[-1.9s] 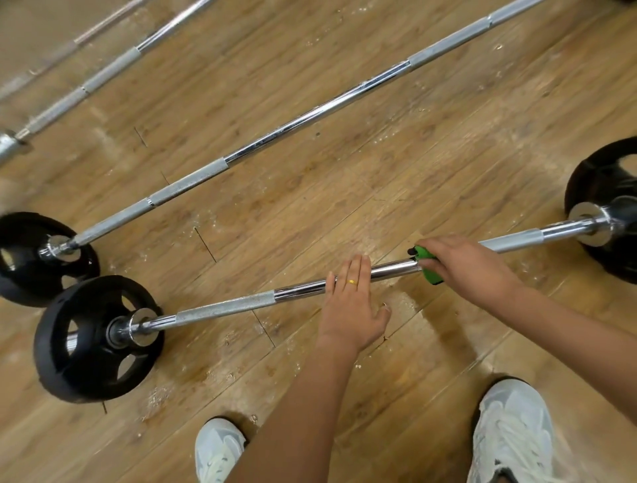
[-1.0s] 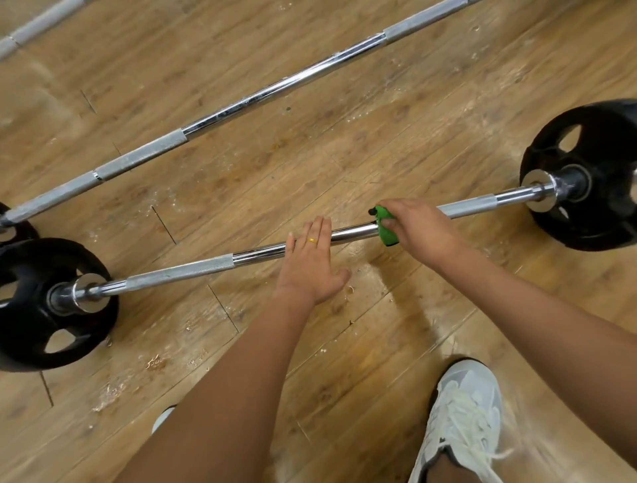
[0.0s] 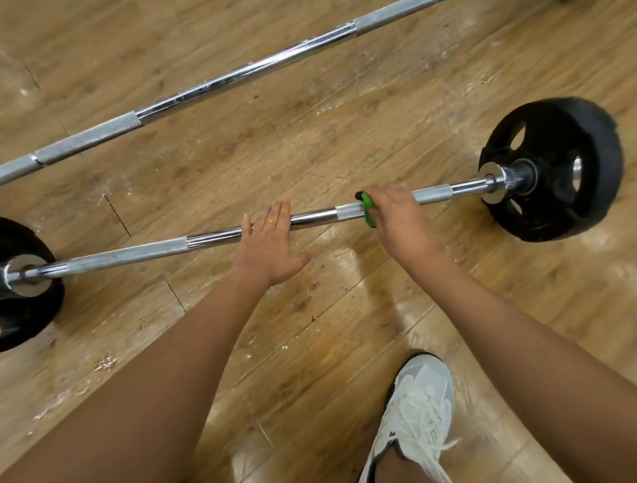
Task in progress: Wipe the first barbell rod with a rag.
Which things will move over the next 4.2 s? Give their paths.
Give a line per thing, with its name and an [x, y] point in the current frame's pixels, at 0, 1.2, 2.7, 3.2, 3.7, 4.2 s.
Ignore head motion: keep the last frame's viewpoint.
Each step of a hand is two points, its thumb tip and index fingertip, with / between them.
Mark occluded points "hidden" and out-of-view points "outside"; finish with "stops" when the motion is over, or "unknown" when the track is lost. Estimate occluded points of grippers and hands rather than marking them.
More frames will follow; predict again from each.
green and black rag: [368, 208] [380, 263] [418, 307] [437, 315] [430, 329] [431, 342]
short chrome barbell with black plates: [264, 228] [271, 284] [278, 338] [281, 351] [280, 362] [281, 374]
left hand: [310, 248]/[283, 197] [326, 313]/[291, 255] [381, 376]/[345, 315] [381, 385]/[355, 325] [386, 402]/[356, 340] [387, 412]/[358, 353]
right hand: [375, 212]/[366, 197] [391, 267]/[376, 248] [423, 318]/[416, 292] [448, 323]/[436, 300] [438, 341]/[430, 312] [450, 355]/[432, 325]

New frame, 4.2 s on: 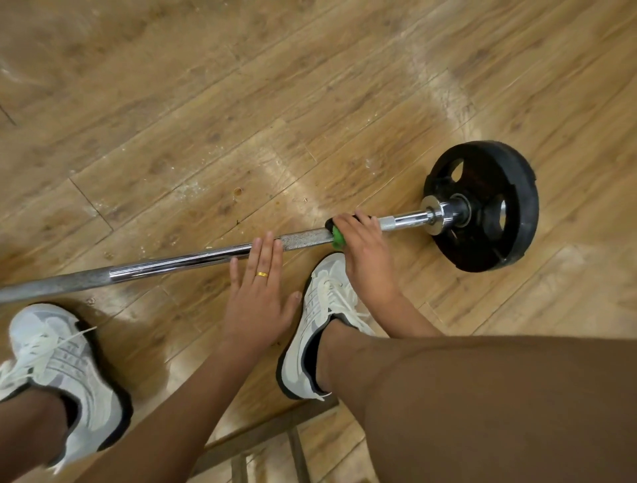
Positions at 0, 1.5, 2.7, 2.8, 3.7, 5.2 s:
green and black rag: [337, 234] [309, 224] [359, 172] [367, 167] [350, 140] [381, 144]
short chrome barbell with black plates: [197, 259] [195, 242] [195, 193] [193, 190] [188, 155] [189, 161]
left hand: [296, 290]/[272, 242] [285, 269]/[268, 223] [317, 221]/[310, 169] [319, 220]/[310, 166] [326, 188]/[305, 125] [328, 195]/[307, 130]
right hand: [351, 244]/[339, 220] [325, 230]/[310, 208] [363, 176]/[361, 157] [370, 172]/[367, 154] [353, 143]/[350, 123] [399, 151]/[385, 122]

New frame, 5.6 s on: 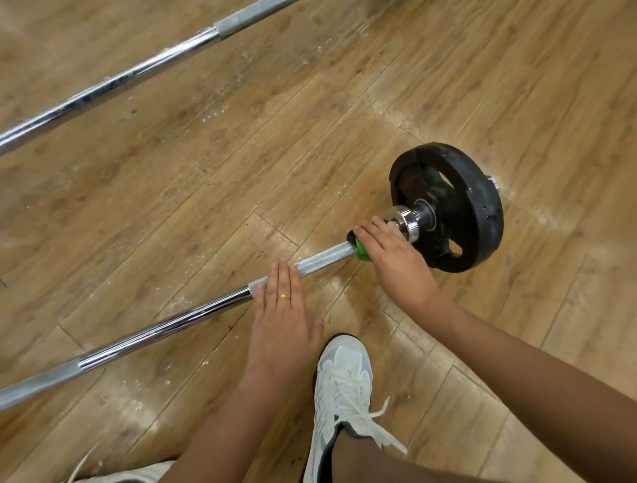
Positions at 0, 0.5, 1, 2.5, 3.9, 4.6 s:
green and black rag: [361, 247] [379, 271] [388, 280] [349, 215] [377, 200] [402, 250]
short chrome barbell with black plates: [169, 325] [178, 363] [181, 375] [161, 288] [163, 301] [184, 356]
left hand: [322, 310]/[287, 262] [334, 344]/[307, 289] [336, 360]/[312, 303] [309, 270]/[278, 216] [318, 282]/[284, 228] [338, 345]/[305, 285]
right hand: [383, 256]/[361, 228] [402, 286]/[383, 254] [412, 293]/[390, 261] [371, 224]/[354, 199] [388, 203]/[378, 190] [420, 260]/[408, 227]

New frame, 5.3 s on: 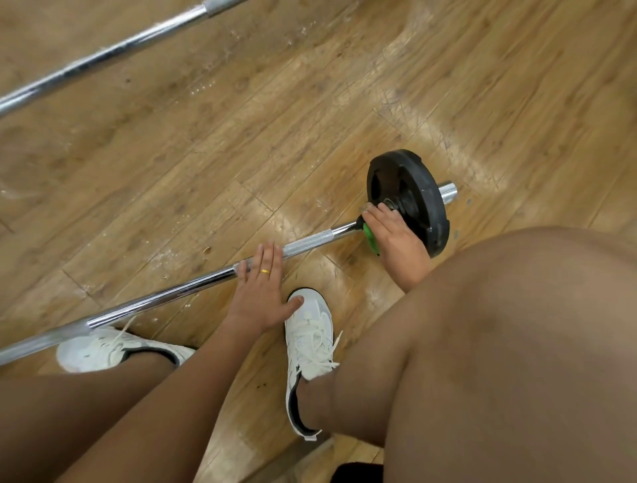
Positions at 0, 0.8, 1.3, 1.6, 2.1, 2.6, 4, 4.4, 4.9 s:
green and black rag: [369, 235] [466, 192] [428, 188] [430, 184] [441, 175] [425, 181] [402, 146] [394, 135] [392, 136]
short chrome barbell with black plates: [164, 296] [175, 285] [179, 272] [182, 267] [181, 269] [182, 264] [163, 231] [160, 220] [156, 220]
left hand: [302, 292]/[272, 244] [372, 239]/[368, 195] [382, 235]/[362, 186] [382, 233]/[360, 183] [382, 236]/[359, 185] [374, 214]/[357, 179] [342, 169]/[346, 139] [348, 147]/[339, 122] [344, 168]/[342, 121]
right hand: [384, 232]/[368, 201] [480, 197]/[473, 170] [443, 192]/[424, 176] [442, 186]/[428, 167] [428, 198]/[416, 176] [435, 192]/[425, 167] [417, 154]/[399, 126] [411, 140]/[391, 115] [408, 146]/[392, 116]

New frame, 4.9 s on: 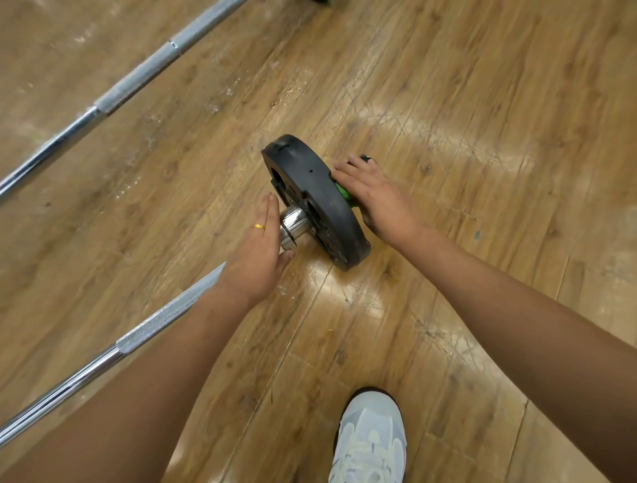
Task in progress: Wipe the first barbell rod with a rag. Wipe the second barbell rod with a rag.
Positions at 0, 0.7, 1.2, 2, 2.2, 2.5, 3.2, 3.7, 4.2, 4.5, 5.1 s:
green and black rag: [344, 190] [358, 176] [348, 193] [374, 217] [378, 221] [382, 230] [365, 190] [141, 254] outside hidden hidden
short chrome barbell with black plates: [30, 414] [46, 402] [42, 403] [54, 452] [60, 462] [70, 479] [51, 472] stops
left hand: [292, 250]/[270, 194] [292, 244]/[272, 196] [289, 242]/[271, 194] [335, 305]/[309, 246] [340, 324]/[317, 256] [350, 349]/[331, 277] [243, 314]/[214, 241] [91, 321]/[66, 261] outside unknown
right hand: [370, 196]/[337, 167] [381, 176]/[354, 146] [364, 200]/[340, 167] [387, 224]/[374, 195] [392, 226]/[376, 201] [395, 238]/[377, 217] [399, 197]/[343, 145] [168, 232]/[96, 232] outside unknown

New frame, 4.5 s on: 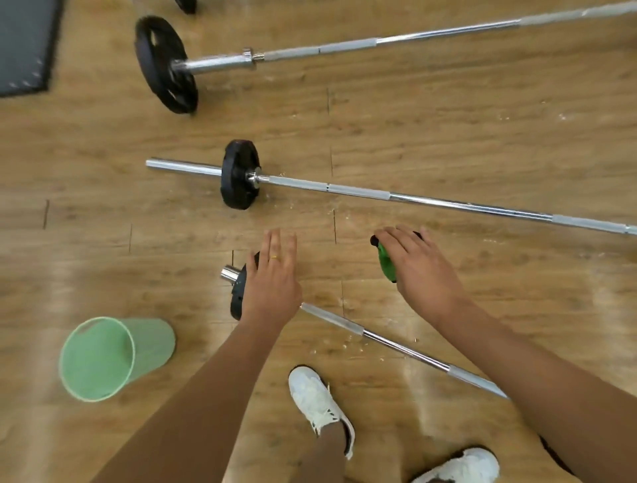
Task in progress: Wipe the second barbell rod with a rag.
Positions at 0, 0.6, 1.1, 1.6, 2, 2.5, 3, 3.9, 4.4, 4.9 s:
green and black rag: [386, 258] [309, 186] [314, 105] [288, 126] [261, 139] [253, 121] [257, 122] [258, 123] [260, 124] [175, 141]
left hand: [292, 277]/[287, 230] [224, 231]/[215, 186] [238, 155]/[230, 108] [232, 154]/[223, 118] [243, 148]/[226, 126] [251, 125]/[236, 105] [246, 118]/[248, 116] [253, 123]/[245, 103] [259, 126]/[254, 122] [175, 150]/[171, 136]
right hand: [407, 267]/[380, 234] [332, 190]/[304, 157] [333, 109]/[305, 79] [297, 124]/[280, 104] [261, 134]/[252, 120] [249, 113]/[246, 105] [254, 120]/[249, 113] [260, 111]/[259, 98] [262, 124]/[256, 113] [239, 150]/[229, 137]

